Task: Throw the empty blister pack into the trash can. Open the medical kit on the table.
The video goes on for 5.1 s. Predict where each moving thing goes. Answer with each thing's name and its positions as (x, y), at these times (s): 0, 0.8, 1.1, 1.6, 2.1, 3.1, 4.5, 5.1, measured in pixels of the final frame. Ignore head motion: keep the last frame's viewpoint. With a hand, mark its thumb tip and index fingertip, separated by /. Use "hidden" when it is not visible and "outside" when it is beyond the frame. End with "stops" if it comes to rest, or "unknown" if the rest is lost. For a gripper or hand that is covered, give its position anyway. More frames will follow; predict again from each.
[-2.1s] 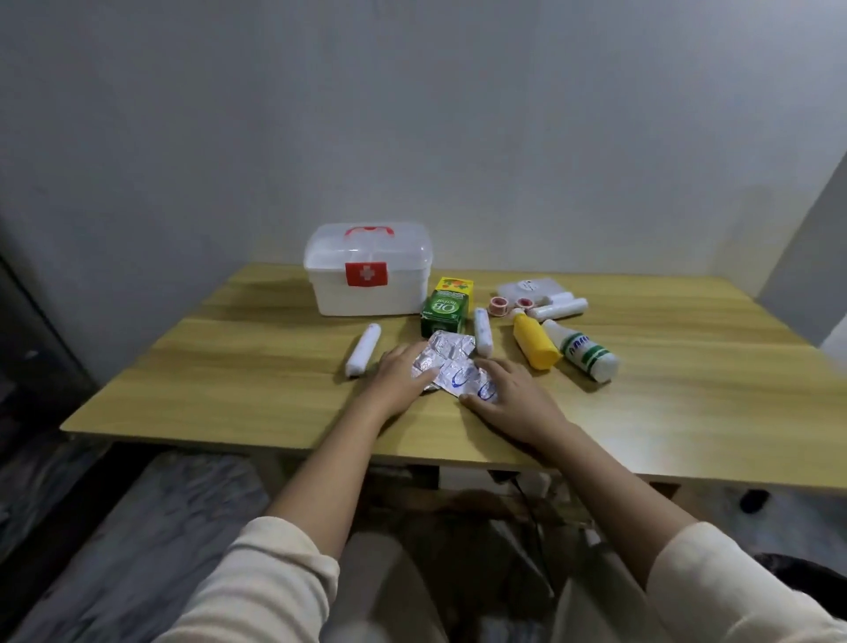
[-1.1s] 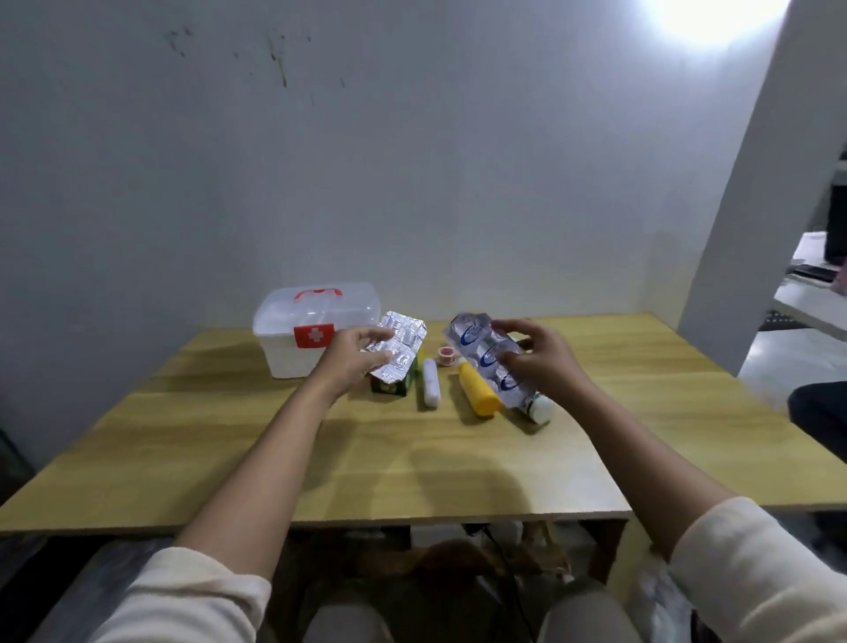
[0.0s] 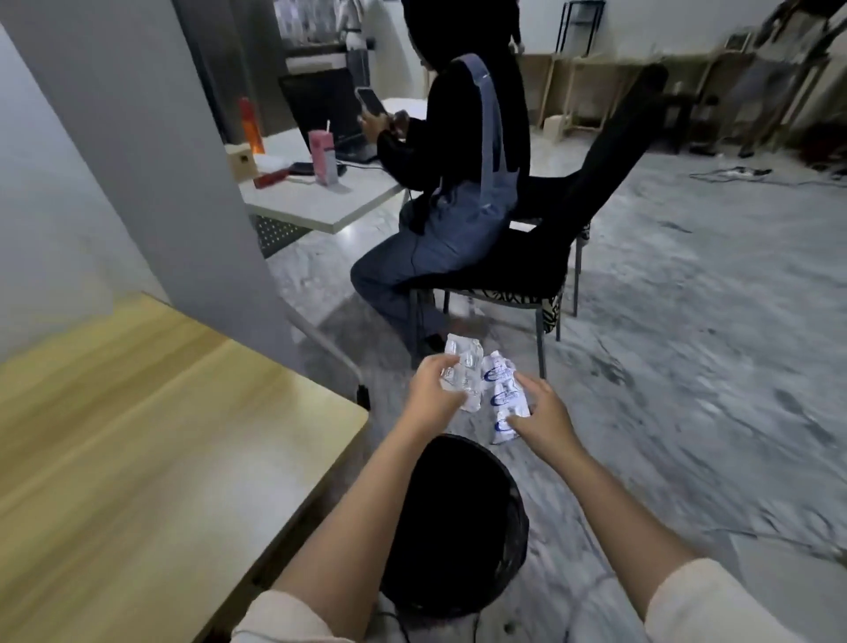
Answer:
silver blister pack: (463, 371) (425, 542) (424, 561) (424, 561) hidden hidden hidden hidden
blister pack with blue logos: (504, 396) (452, 545) (442, 564) (442, 564) hidden hidden hidden hidden
left hand: (460, 391)/(457, 356) (424, 515)/(409, 495) (427, 497)/(410, 476) (471, 424)/(454, 398) (100, 426)/(64, 366) unknown
right hand: (512, 419)/(512, 373) (466, 527)/(473, 500) (476, 509)/(482, 480) (526, 432)/(527, 402) (231, 405)/(237, 340) unknown

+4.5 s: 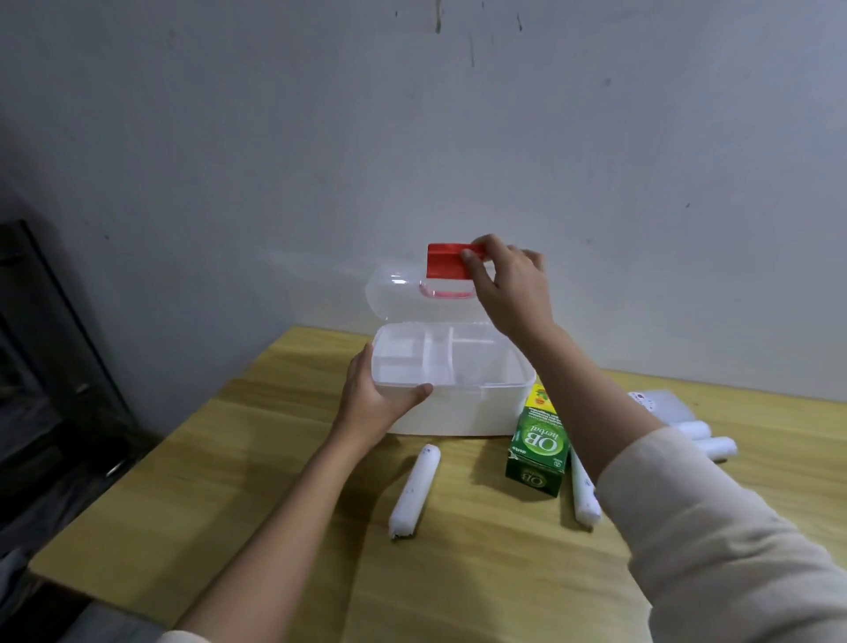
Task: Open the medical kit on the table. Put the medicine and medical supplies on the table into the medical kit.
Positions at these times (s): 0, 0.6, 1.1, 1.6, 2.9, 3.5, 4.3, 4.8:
green and yellow medicine box: (541, 441) (541, 441) (541, 441) (541, 441) (501, 357) (477, 365) (476, 378) (476, 378)
right hand: (471, 247)/(474, 247) (512, 246)/(508, 228) (520, 282)/(515, 267) (548, 412)/(584, 394) (506, 349)/(515, 314) (489, 382)/(488, 351) (531, 352)/(533, 325) (621, 423)/(607, 388)

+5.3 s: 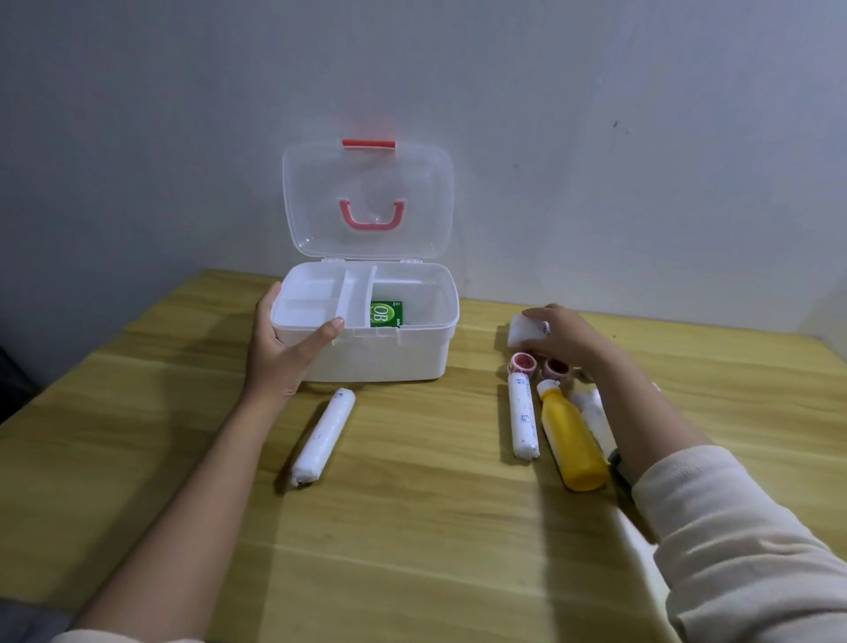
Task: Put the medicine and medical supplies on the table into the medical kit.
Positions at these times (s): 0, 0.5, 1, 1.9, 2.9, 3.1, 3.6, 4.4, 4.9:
flat white gauze packet: (529, 331) (386, 276) (384, 291) (382, 306) (419, 312) (419, 312) (419, 312) hidden hidden
yellow bottle with white cap: (570, 437) (570, 437) (570, 437) (570, 437) (570, 437) (573, 448) (575, 422) (383, 311) (388, 317)
right hand: (516, 343)/(526, 316) (390, 305)/(402, 264) (367, 324)/(384, 306) (384, 328)/(384, 287) (503, 306)/(503, 292) (546, 380)/(552, 370) (550, 352)/(557, 365) (376, 298)/(383, 281) (407, 300)/(416, 278)

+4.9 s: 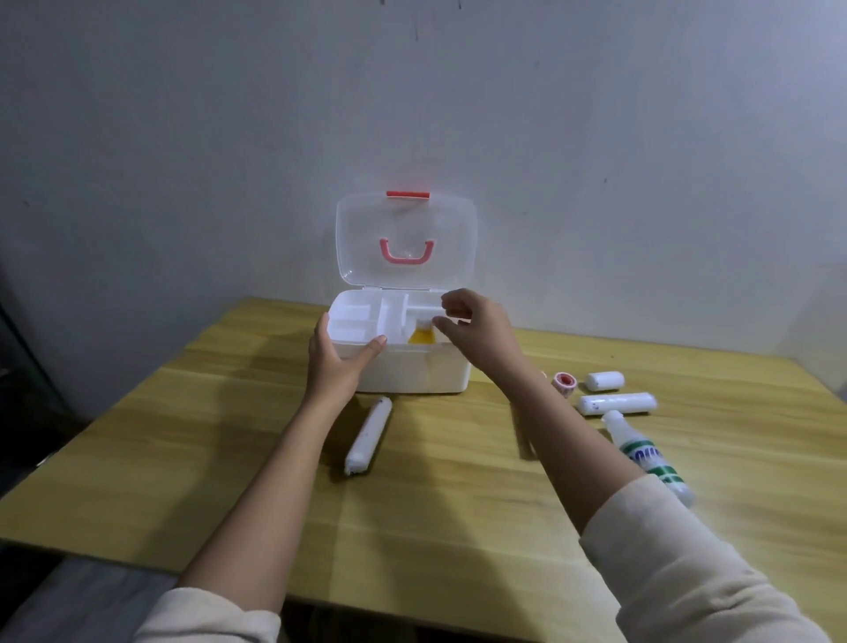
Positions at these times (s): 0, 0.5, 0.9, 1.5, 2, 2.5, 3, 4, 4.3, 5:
white bottle with green label: (648, 460) (633, 451) (632, 423) (468, 303) (451, 332) (451, 333) (464, 331) stops
long white bandage roll: (368, 435) (368, 435) (368, 435) (368, 435) (368, 435) (368, 435) (368, 435) (431, 420) (509, 383) (469, 291)
long white bandage roll: (540, 428) (540, 428) (540, 428) (540, 428) (540, 428) (540, 428) (521, 424) (442, 430) (524, 392) (480, 285)
right hand: (440, 319)/(446, 302) (610, 425)/(630, 421) (620, 393)/(621, 406) (460, 278)/(462, 273) (437, 331)/(449, 321) (442, 329)/(451, 317) (489, 409)/(516, 398) (440, 430)/(447, 393) (502, 395)/(512, 374) (457, 307)/(467, 292)

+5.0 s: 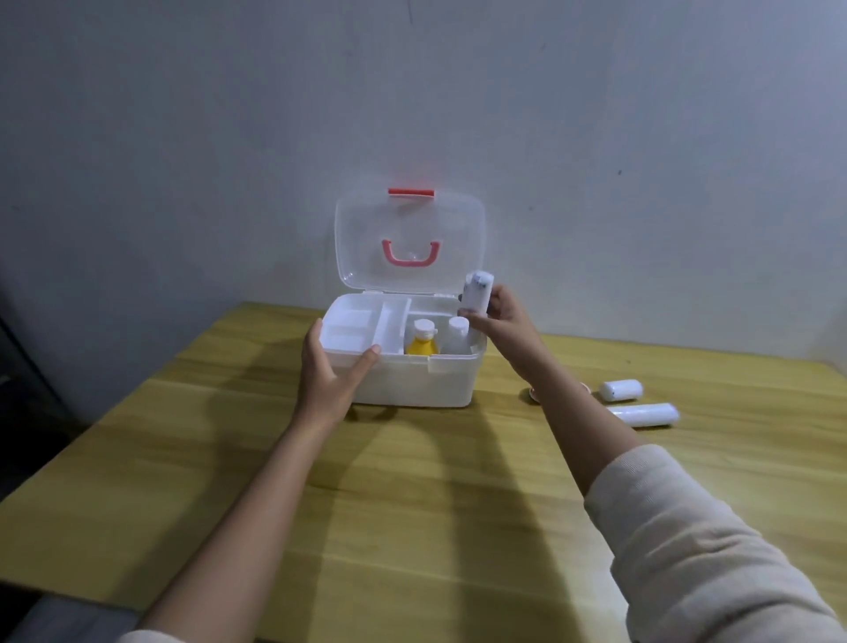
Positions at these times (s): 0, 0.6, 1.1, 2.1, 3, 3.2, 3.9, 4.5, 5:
long white bandage roll: (642, 416) (642, 416) (642, 416) (612, 399) (372, 324) (383, 318) (399, 336) stops
left hand: (375, 347)/(321, 318) (375, 346)/(319, 318) (381, 348)/(323, 321) (392, 353)/(331, 326) (357, 351)/(343, 323) (359, 350)/(341, 328) (353, 354)/(338, 326) stops
right hand: (459, 313)/(470, 296) (454, 313)/(459, 308) (475, 318)/(476, 301) (604, 404)/(610, 384) (364, 324)/(386, 343) (374, 314)/(388, 332) (401, 343)/(403, 339) (407, 352)/(402, 332) (413, 344)/(407, 329)

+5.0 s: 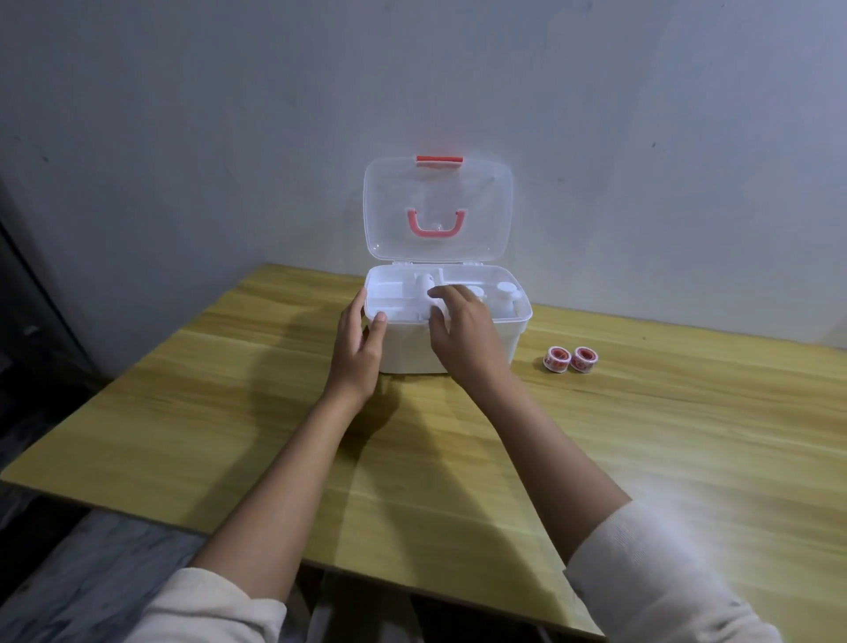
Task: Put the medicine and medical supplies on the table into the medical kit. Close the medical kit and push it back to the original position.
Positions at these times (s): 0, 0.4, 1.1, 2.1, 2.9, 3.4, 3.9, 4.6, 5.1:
white medical kit with clear lid and red latch: (443, 309) (443, 309) (443, 309) (443, 309) (443, 309) (443, 309) (443, 309) (454, 302) (468, 309)
red and white tape roll: (557, 358) (557, 358) (557, 353) (383, 293) (388, 288) stops
red and white tape roll: (584, 358) (584, 358) hidden hidden (406, 291) (402, 293) (412, 291) stops
left hand: (381, 311)/(365, 284) (391, 307)/(367, 286) (393, 311)/(369, 286) (400, 322)/(375, 290) (398, 322)/(370, 287) (398, 320)/(372, 286) (401, 317)/(377, 286) (408, 312)/(372, 282) (414, 314)/(385, 289)
right hand: (440, 305)/(433, 290) (568, 343)/(564, 326) (552, 353)/(550, 350) (384, 280)/(387, 266) (408, 287)/(400, 288) (400, 284)/(396, 285) (523, 222)/(512, 222) (525, 250)/(511, 251) (530, 254)/(521, 253)

